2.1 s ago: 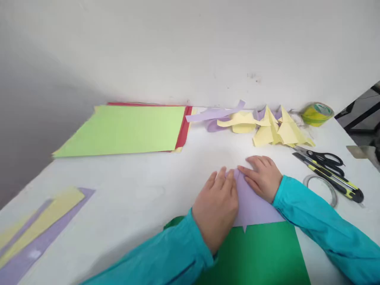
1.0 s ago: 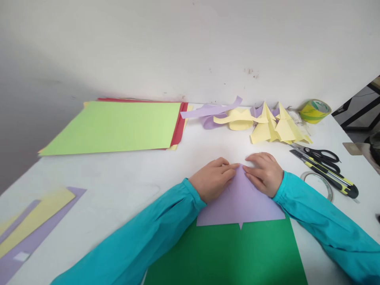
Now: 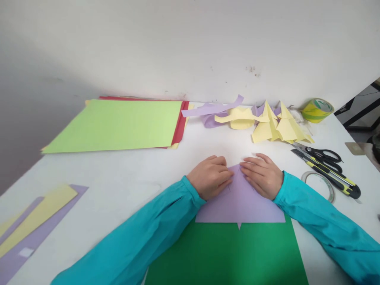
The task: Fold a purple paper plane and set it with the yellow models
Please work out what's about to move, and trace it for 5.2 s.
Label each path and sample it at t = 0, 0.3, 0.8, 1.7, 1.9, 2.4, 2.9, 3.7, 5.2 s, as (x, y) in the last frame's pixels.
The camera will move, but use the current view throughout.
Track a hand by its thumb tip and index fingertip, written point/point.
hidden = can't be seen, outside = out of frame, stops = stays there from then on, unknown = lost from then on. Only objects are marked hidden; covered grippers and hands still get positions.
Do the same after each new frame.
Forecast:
purple paper plane: (240, 198) (239, 198) (239, 198) (242, 199) (242, 199) (242, 198) (239, 198) (240, 197) (245, 186)
left hand: (233, 178)/(231, 179) (232, 178)/(231, 178) (228, 180)/(221, 185) (230, 193)/(229, 195) (227, 201)/(228, 202) (236, 213)/(234, 210) (214, 181)/(216, 183) (231, 182)/(230, 171) (235, 180)/(226, 175)
right hand: (248, 177)/(241, 173) (245, 175)/(237, 169) (243, 177)/(236, 168) (242, 180)/(235, 170) (241, 180)/(235, 169) (242, 177)/(238, 162) (242, 178)/(237, 163) (247, 177)/(247, 162) (257, 172)/(260, 173)

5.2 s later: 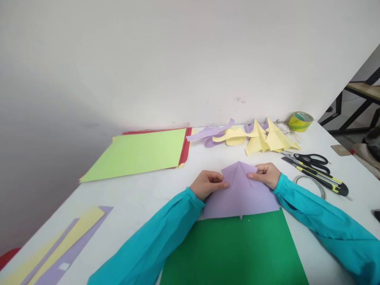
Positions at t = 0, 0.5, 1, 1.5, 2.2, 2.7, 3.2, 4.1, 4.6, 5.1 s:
purple paper plane: (240, 192) (238, 190) (237, 175) (240, 175) (244, 171) (243, 174) (240, 163) (241, 171) stops
left hand: (230, 188)/(224, 185) (230, 183)/(222, 184) (225, 178)/(220, 179) (220, 172)/(225, 171) (219, 176)/(229, 169) (230, 185)/(238, 184) (225, 174)/(227, 169) (230, 175)/(224, 168) (220, 183)/(225, 179) (230, 194)/(230, 200)
right hand: (248, 178)/(252, 180) (246, 181)/(259, 180) (250, 174)/(254, 179) (253, 195)/(244, 190) (256, 191)/(247, 187) (256, 190)/(248, 188) (248, 200)/(244, 198) (245, 202)/(238, 193) (243, 202)/(239, 197) (245, 199)/(243, 194)

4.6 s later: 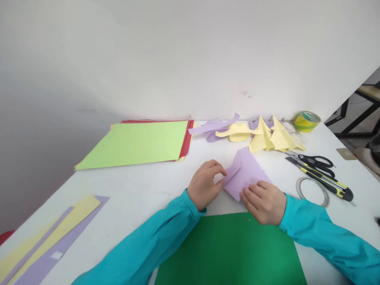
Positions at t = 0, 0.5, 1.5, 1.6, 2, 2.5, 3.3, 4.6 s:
purple paper plane: (244, 172) (243, 171) (245, 169) (245, 169) (244, 172) (246, 171) (244, 171) (242, 162)
left hand: (222, 180)/(228, 177) (232, 192)/(231, 198) (231, 183)/(232, 183) (230, 182)/(232, 184) (229, 193)/(232, 194) (232, 204)/(233, 200) (231, 193)/(233, 193) (217, 177)/(221, 174)
right hand: (246, 201)/(241, 196) (247, 198)/(245, 193) (255, 178)/(254, 174) (255, 177)/(255, 171) (259, 192)/(257, 187) (239, 204)/(245, 200) (239, 202)/(240, 195) (246, 212)/(245, 203)

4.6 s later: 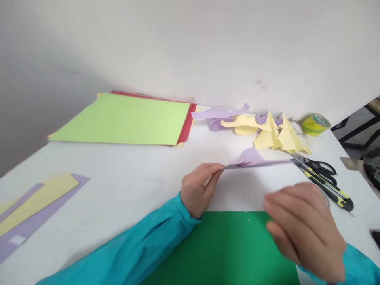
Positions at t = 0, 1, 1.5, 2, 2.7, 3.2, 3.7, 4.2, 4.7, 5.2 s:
purple paper plane: (251, 159) (248, 157) (248, 158) (247, 157) (240, 153) (255, 201) (244, 201) (245, 202) (248, 204) (248, 204)
left hand: (221, 172)/(226, 169) (238, 182)/(232, 185) (232, 174)/(231, 182) (237, 181)/(233, 179) (233, 179)/(230, 176) (221, 190)/(242, 188) (220, 177)/(232, 176) (226, 176)/(225, 173) (231, 179)/(230, 174) (232, 179)/(231, 175)
right hand: (262, 221)/(259, 210) (242, 181)/(243, 191) (241, 182)/(242, 189) (245, 177)/(246, 196) (247, 176)/(245, 183) (282, 151)/(255, 166) (267, 166)/(257, 161) (258, 170)/(255, 166) stops

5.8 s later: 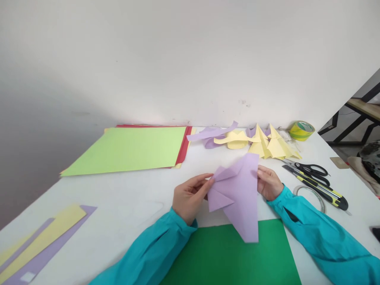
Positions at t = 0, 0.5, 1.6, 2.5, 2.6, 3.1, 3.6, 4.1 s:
purple paper plane: (239, 192) (235, 219) (228, 234) (235, 227) (236, 227) (244, 236) (291, 251) (251, 261)
left hand: (215, 180)/(213, 175) (213, 185)/(214, 183) (225, 207)/(223, 210) (222, 225)/(230, 201) (220, 208)/(226, 193) (237, 202)/(236, 182) (251, 203)/(248, 204) (253, 220)/(240, 215)
right hand: (256, 174)/(249, 167) (259, 207)/(250, 210) (245, 225)/(232, 217) (252, 216)/(240, 209) (250, 208)/(241, 196) (245, 202)/(243, 192) (250, 208)/(243, 207) (251, 219)/(251, 216)

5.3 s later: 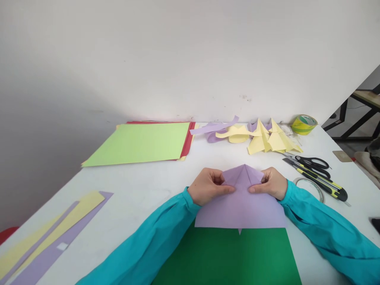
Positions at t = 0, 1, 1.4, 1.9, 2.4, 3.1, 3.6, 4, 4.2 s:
purple paper plane: (242, 202) (249, 221) (249, 232) (251, 239) (252, 237) (253, 226) stops
left hand: (237, 190)/(231, 187) (243, 204)/(233, 210) (250, 199)/(243, 207) (251, 199)/(240, 211) (250, 195)/(241, 203) (249, 199)/(237, 203) (249, 204)/(239, 207) stops
right hand: (250, 192)/(248, 188) (253, 181)/(254, 190) (247, 195)/(249, 197) (248, 201)/(248, 202) (248, 195)/(252, 200) (251, 189)/(254, 192) (249, 194)/(252, 195) stops

